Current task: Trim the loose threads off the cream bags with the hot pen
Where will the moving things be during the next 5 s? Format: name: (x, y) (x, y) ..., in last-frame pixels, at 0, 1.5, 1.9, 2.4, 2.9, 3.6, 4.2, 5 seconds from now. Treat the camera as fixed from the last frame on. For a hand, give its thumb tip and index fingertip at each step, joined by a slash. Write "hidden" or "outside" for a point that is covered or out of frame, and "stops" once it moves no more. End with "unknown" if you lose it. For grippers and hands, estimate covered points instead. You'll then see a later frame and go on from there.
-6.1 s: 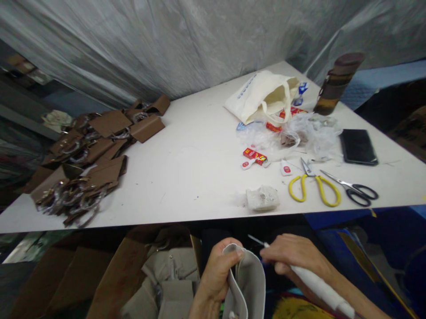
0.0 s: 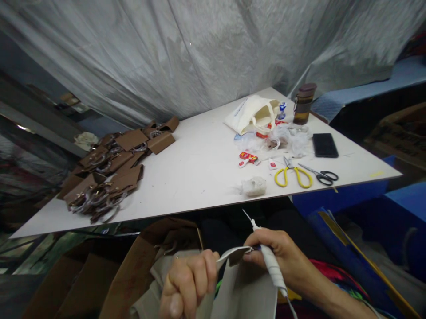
white hot pen: (272, 263) (285, 202) (275, 188) (268, 189) (273, 182) (271, 184) (279, 185) (261, 190)
cream leather bag: (242, 289) (243, 229) (242, 224) (244, 221) (248, 223) (254, 227) (249, 225) (243, 225)
left hand: outside (245, 211)/(247, 214) (242, 206)/(242, 209) (245, 204)/(244, 206) (249, 206)/(249, 207) (254, 210)/(254, 212) (249, 208)/(248, 210) (242, 207)/(240, 210)
right hand: (244, 256)/(245, 259) (265, 196)/(260, 192) (257, 185)/(256, 187) (252, 185)/(251, 188) (258, 183)/(257, 193) (258, 186)/(260, 201) (263, 185)/(260, 194) (248, 184)/(249, 187)

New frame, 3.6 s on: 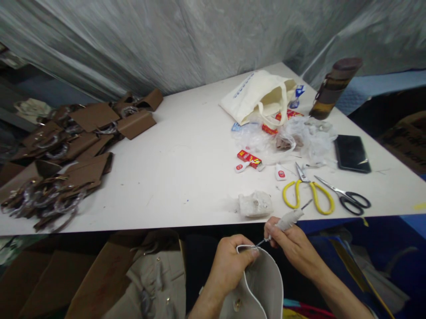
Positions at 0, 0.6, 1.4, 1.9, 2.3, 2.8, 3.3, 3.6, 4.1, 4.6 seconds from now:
white hot pen: (288, 221) (302, 226) (271, 229) (278, 225) (273, 228) (283, 259) (316, 277) (338, 295) outside outside
cream leather bag: (256, 286) (249, 279) (239, 279) (240, 283) (240, 284) (238, 284) (241, 298) outside outside outside
left hand: (257, 254)/(256, 255) (249, 248)/(247, 249) (239, 246)/(236, 245) (241, 248)/(238, 248) (241, 249)/(239, 249) (240, 247)/(237, 246) (244, 255)/(238, 253) (226, 251)/(222, 247) outside outside
right hand: (267, 223)/(266, 241) (275, 220)/(268, 230) (251, 215)/(252, 217) (255, 226)/(255, 242) (251, 230)/(252, 243) (250, 258)/(251, 262) (276, 260)/(265, 260) (294, 267)/(278, 255) (291, 309)/(287, 297) outside/(225, 314)

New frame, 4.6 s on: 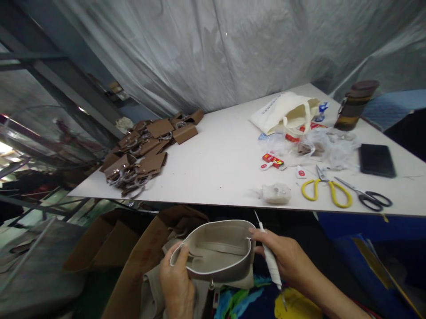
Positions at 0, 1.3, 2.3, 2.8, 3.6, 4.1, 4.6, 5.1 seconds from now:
white hot pen: (271, 261) (269, 251) (260, 260) (262, 258) (262, 257) (265, 251) (254, 260) (254, 233)
cream leather bag: (214, 253) (225, 260) (224, 264) (224, 264) (223, 270) (227, 267) (231, 282) (236, 251)
left hand: (187, 243)/(182, 242) (187, 275)/(185, 289) (188, 273)/(189, 287) (186, 275)/(188, 291) (170, 283)/(192, 282) (176, 277)/(186, 285) (236, 273)/(243, 231) (240, 224)/(245, 222)
right hand: (257, 248)/(248, 239) (254, 245)/(255, 239) (246, 251)/(248, 246) (247, 249)/(249, 245) (248, 247)/(249, 243) (250, 243)/(252, 240) (235, 248)/(237, 246) (242, 220)/(242, 219)

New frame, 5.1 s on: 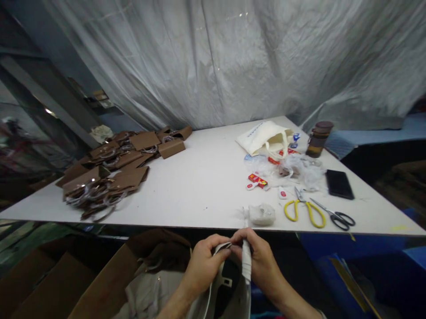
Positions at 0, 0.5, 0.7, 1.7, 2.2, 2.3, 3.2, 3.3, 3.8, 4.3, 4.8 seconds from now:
white hot pen: (246, 261) (306, 235) (302, 228) (277, 219) (288, 220) (290, 223) (301, 243) (300, 239) (289, 221) (274, 223) (277, 223)
cream leather bag: (228, 285) (239, 267) (242, 260) (260, 251) (264, 259) (267, 262) (269, 260) (268, 259) (254, 251) (250, 251) (251, 257)
right hand: (234, 246)/(234, 246) (282, 223)/(275, 220) (279, 217)/(276, 219) (261, 211)/(261, 215) (272, 219)/(271, 235) (272, 221)/(272, 237) (279, 234)/(276, 251) (280, 231)/(275, 248) (269, 212)/(266, 216) (259, 212)/(260, 218) (259, 220)/(257, 232)

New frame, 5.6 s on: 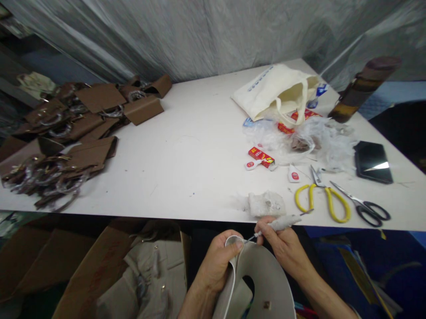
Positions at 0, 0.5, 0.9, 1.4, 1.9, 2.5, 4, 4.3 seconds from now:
white hot pen: (282, 223) (291, 303) (289, 302) (309, 313) outside outside outside outside
cream leather bag: (256, 282) (249, 291) (255, 312) outside outside outside outside outside
left hand: (245, 243)/(241, 244) (243, 244)/(238, 244) (242, 259)/(235, 256) (181, 289)/(175, 281) outside outside outside outside
right hand: (259, 222)/(257, 237) (256, 278)/(251, 274) (264, 276)/(259, 274) (267, 276)/(262, 265) outside/(278, 316) outside outside/(262, 318) outside

